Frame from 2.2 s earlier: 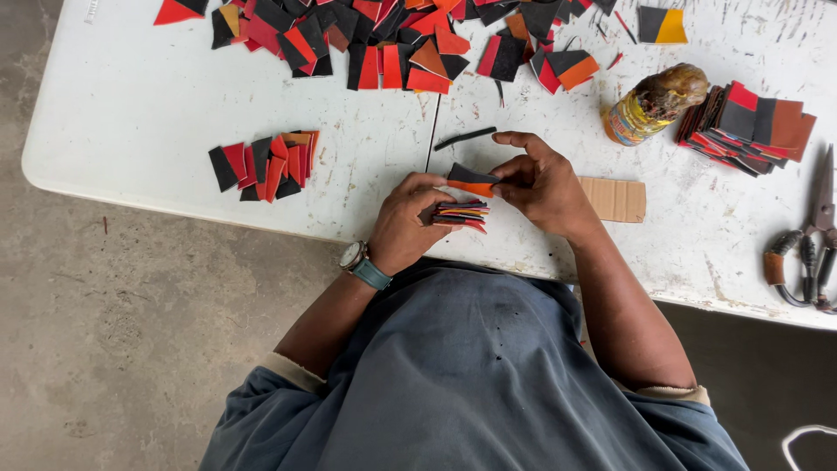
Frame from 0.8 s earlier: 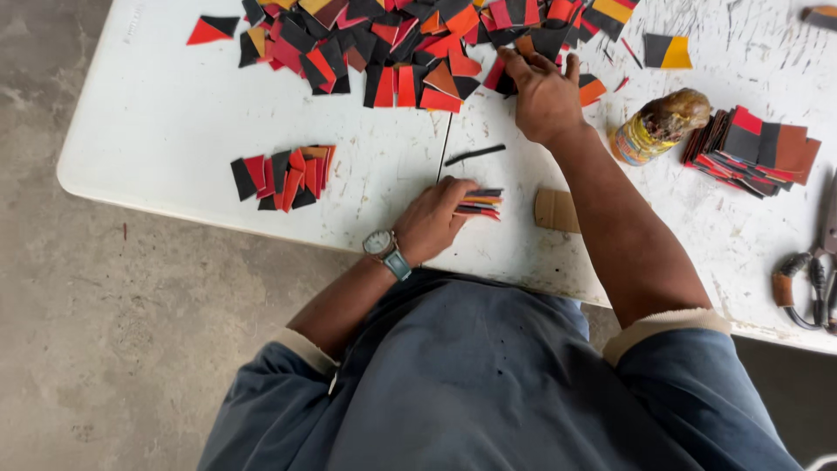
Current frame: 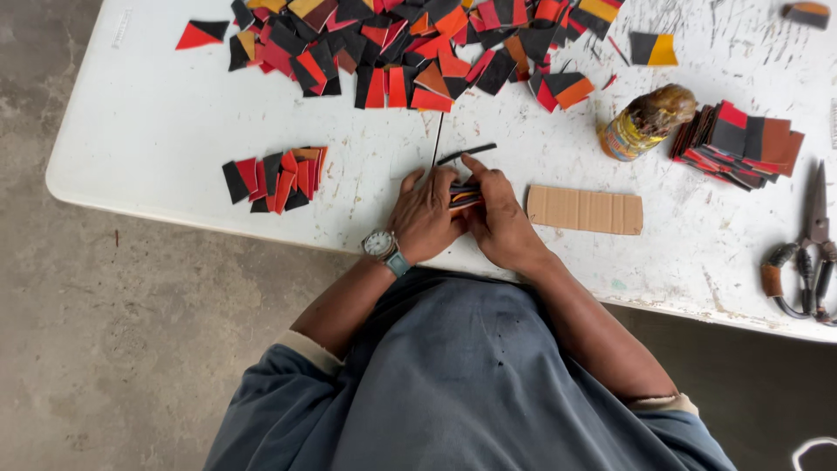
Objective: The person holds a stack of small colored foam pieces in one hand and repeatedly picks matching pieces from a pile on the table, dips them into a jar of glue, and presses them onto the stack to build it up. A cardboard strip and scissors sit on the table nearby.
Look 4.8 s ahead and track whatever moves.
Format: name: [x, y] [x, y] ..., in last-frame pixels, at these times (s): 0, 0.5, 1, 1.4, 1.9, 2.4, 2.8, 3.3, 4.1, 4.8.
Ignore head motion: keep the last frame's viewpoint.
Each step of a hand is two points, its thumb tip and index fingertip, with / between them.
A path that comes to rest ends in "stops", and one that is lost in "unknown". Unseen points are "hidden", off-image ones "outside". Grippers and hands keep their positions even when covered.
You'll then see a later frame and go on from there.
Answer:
stack of multicolored foam pieces: [464, 196] [472, 200] [461, 217] [464, 217] [465, 217] [465, 219] [465, 217] [466, 217] [470, 207] [472, 215]
black foam piece with crimson band: [492, 71] [492, 71] [483, 97] [480, 79] [488, 115] [489, 139] [493, 150] [487, 163] [473, 194] hidden
left hand: [467, 219]/[454, 178] [462, 219]/[467, 191] [454, 223]/[456, 199] [460, 225]/[457, 202] [462, 225]/[458, 202] [464, 225]/[458, 203] [466, 225]/[458, 202] [466, 225]/[457, 202] [468, 222]/[458, 197] [472, 229]/[466, 200]
right hand: [472, 218]/[472, 157] [511, 146]/[511, 78] [498, 91]/[479, 39] [502, 82]/[493, 24] [516, 119]/[508, 61] [514, 152]/[511, 84] [511, 165]/[510, 100] [510, 161]/[506, 106] [484, 223]/[480, 151] [435, 86]/[458, 20]

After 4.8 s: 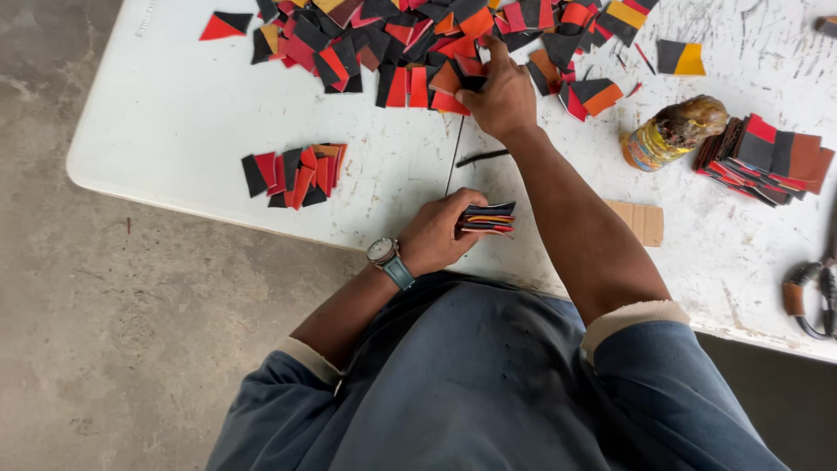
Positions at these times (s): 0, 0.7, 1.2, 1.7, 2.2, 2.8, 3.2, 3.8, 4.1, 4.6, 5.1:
stack of multicolored foam pieces: [487, 218] [479, 218] [486, 223] [484, 221] [471, 222] [470, 222] [468, 222] [534, 160] [521, 168] [507, 160] [469, 222]
brown cardboard strip: [625, 221] [625, 221] [625, 221] [625, 221] [625, 221] [598, 206] [578, 207] [550, 214] [543, 221] [555, 213] [576, 206]
black foam piece with red band: hidden [507, 121] [507, 121] [509, 126] [590, 224] [596, 218] [568, 228] [559, 217] [558, 230] [562, 216] [517, 182]
brown and black foam piece: [456, 80] [542, 105] [493, 206] hidden hidden hidden hidden hidden hidden hidden hidden
left hand: [485, 232]/[481, 203] [478, 234]/[472, 207] [484, 234]/[479, 208] [481, 233]/[472, 212] [472, 237]/[461, 218] [469, 238]/[460, 218] [469, 237]/[459, 217] [534, 164]/[532, 155] [517, 174]/[516, 163] [505, 174]/[499, 162] [472, 236]/[460, 206]
right hand: [455, 87]/[482, 22] [545, 121]/[560, 59] [523, 209]/[493, 152] [518, 133]/[536, 74] [603, 220]/[603, 174] [613, 228]/[622, 184] [586, 220]/[589, 182] [575, 210]/[581, 166] [568, 215]/[565, 176] [579, 204]/[581, 165] [544, 182]/[550, 135]

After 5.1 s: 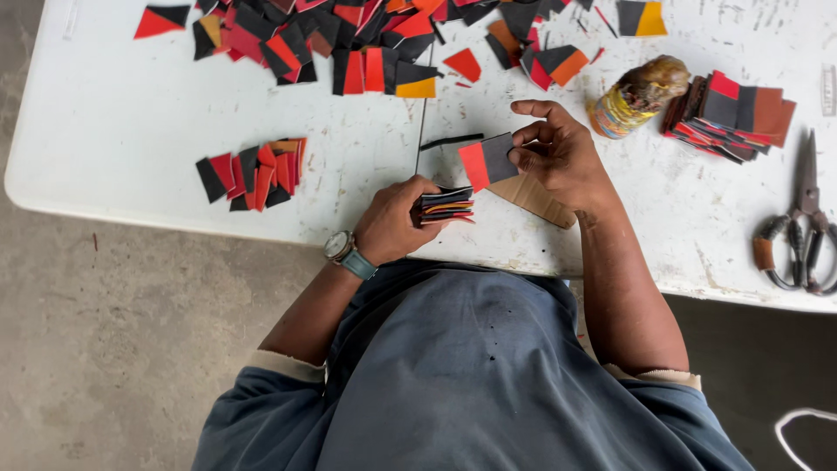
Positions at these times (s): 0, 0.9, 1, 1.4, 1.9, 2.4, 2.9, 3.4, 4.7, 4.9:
stack of multicolored foam pieces: [445, 205] [454, 202] [454, 199] [462, 204] [462, 212] [453, 214] [445, 216] [446, 217] [465, 212] [462, 211]
brown cardboard strip: [526, 191] [526, 191] [526, 191] [526, 191] [526, 191] [526, 191] [568, 178] [557, 180] [491, 174] [491, 174]
black foam piece with red band: [489, 161] [456, 179] [457, 176] [463, 181] [467, 189] [457, 190] [448, 191] [448, 193] [469, 189] [465, 188]
red and black foam piece: [381, 71] [381, 71] [381, 71] [381, 71] [455, 62] [483, 109] [566, 190] [550, 194] outside outside
red and black foam piece: hidden hidden hidden hidden hidden hidden hidden hidden [428, 53] [470, 74]
left hand: [449, 219]/[434, 191] [457, 212]/[440, 193] [458, 209]/[443, 188] [464, 219]/[451, 189] [464, 227]/[454, 198] [451, 230]/[445, 195] [448, 231]/[436, 199] [447, 231]/[435, 201] [470, 224]/[457, 197] [465, 227]/[453, 198]
right hand: [516, 159]/[517, 109] [511, 142]/[506, 112] [498, 102]/[496, 73] [392, 73]/[374, 18] [471, 68]/[477, 10] [501, 120]/[508, 67] [582, 177]/[576, 134] [556, 173]/[545, 134] [428, 66]/[413, 4] [481, 92]/[478, 29]

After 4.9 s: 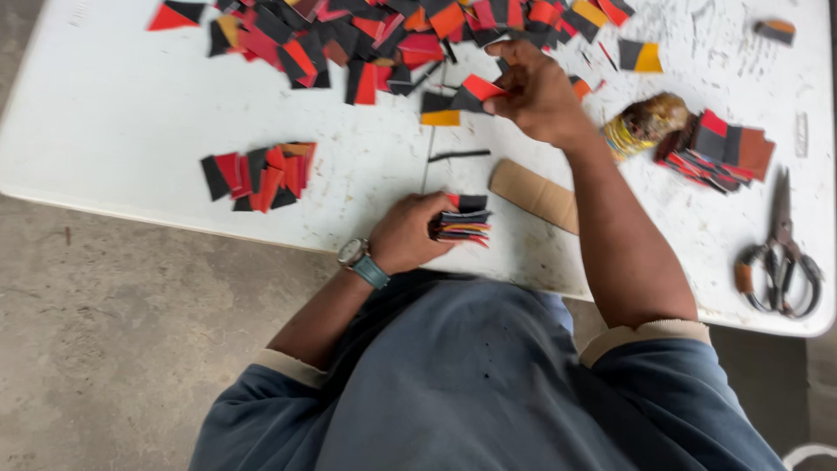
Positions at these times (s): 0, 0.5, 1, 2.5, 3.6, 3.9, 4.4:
stack of multicolored foam pieces: [462, 225] [451, 229] [451, 228] [446, 232] [458, 223] [461, 221] [457, 227]
brown cardboard strip: [541, 196] [557, 193] [551, 194] [550, 202] [546, 217] stops
black foam piece with red band: [467, 203] [455, 207] [453, 206] [449, 209] hidden hidden hidden
red and black foam piece: [476, 94] [523, 195] [522, 193] [523, 211] [505, 157] [465, 191] [462, 210]
left hand: [464, 241]/[453, 212] [452, 243]/[440, 214] [451, 245]/[438, 215] [446, 247]/[435, 218] [457, 241]/[449, 206] [458, 237]/[451, 204] [456, 240]/[446, 212]
right hand: [486, 112]/[486, 53] [530, 200]/[526, 133] [527, 195]/[532, 140] [525, 244]/[561, 169] [510, 153]/[522, 96] [466, 189]/[441, 125] [459, 206]/[446, 159]

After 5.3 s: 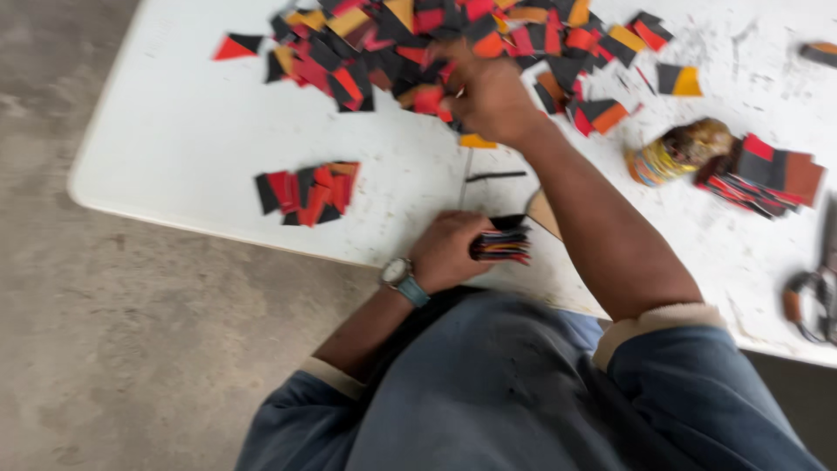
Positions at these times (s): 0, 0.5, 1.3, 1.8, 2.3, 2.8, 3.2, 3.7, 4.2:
stack of multicolored foam pieces: [500, 243] [482, 244] [476, 245] [475, 250] [469, 247] [467, 246] [475, 246] [489, 244] [503, 249]
brown cardboard strip: [545, 213] [563, 230] [552, 232] [558, 250] [562, 250] [569, 248] [562, 252] [573, 253] [573, 253]
red and black foam piece: [426, 101] [572, 230] [568, 236] [578, 253] [579, 252] [588, 249] [581, 250] [689, 24] [627, 81]
left hand: [498, 258]/[488, 239] [479, 260]/[470, 237] [471, 262]/[464, 239] [471, 267]/[463, 243] [465, 267]/[456, 241] [465, 267]/[455, 241] [470, 264]/[461, 241] [487, 262]/[478, 235] [497, 267]/[487, 245]
right hand: [441, 107]/[434, 55] [590, 235]/[609, 185] [558, 270]/[591, 191] [566, 298]/[610, 213] [592, 296]/[621, 226] [600, 291]/[623, 228] [572, 265]/[581, 214] [733, 59]/[779, 35] [534, 85]/[553, 44]

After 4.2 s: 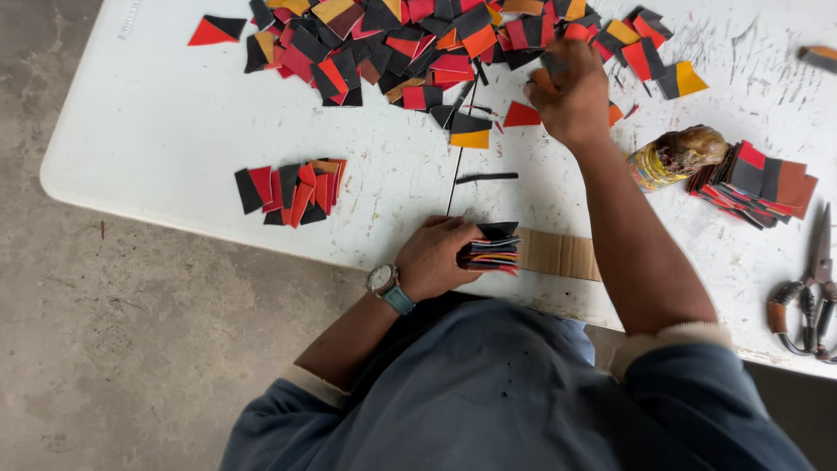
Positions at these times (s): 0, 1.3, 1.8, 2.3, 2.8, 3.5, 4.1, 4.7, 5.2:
stack of multicolored foam pieces: [492, 249] [490, 263] [489, 238] [482, 242] [491, 243] [493, 242] [490, 241] [484, 244] [473, 244]
brown cardboard strip: [565, 255] [565, 255] [565, 255] [565, 255] [565, 255] [565, 255] [565, 255] [565, 255] [623, 265]
pink, black and orange foam piece: hidden hidden [517, 123] [550, 195] [494, 221] hidden hidden hidden hidden
black and pink foam piece: hidden hidden hidden hidden [570, 138] [535, 120] [538, 125] [602, 215] [622, 267]
small red foam piece: [521, 115] [492, 167] stops
black and yellow foam piece: [469, 131] [454, 152] stops
left hand: [486, 267]/[476, 244] [479, 281]/[477, 255] [484, 258]/[479, 232] [479, 262]/[472, 232] [486, 261]/[481, 227] [492, 259]/[483, 232] [489, 261]/[479, 229] [485, 260]/[477, 230] [467, 264]/[463, 232]
right hand: [528, 81]/[550, 38] [502, 105]/[477, 77] [537, 149]/[530, 142] [569, 197]/[568, 194] [516, 228]/[508, 220] [522, 126]/[539, 102] [550, 131]/[551, 102] [621, 223]/[622, 197] [638, 269]/[642, 249]

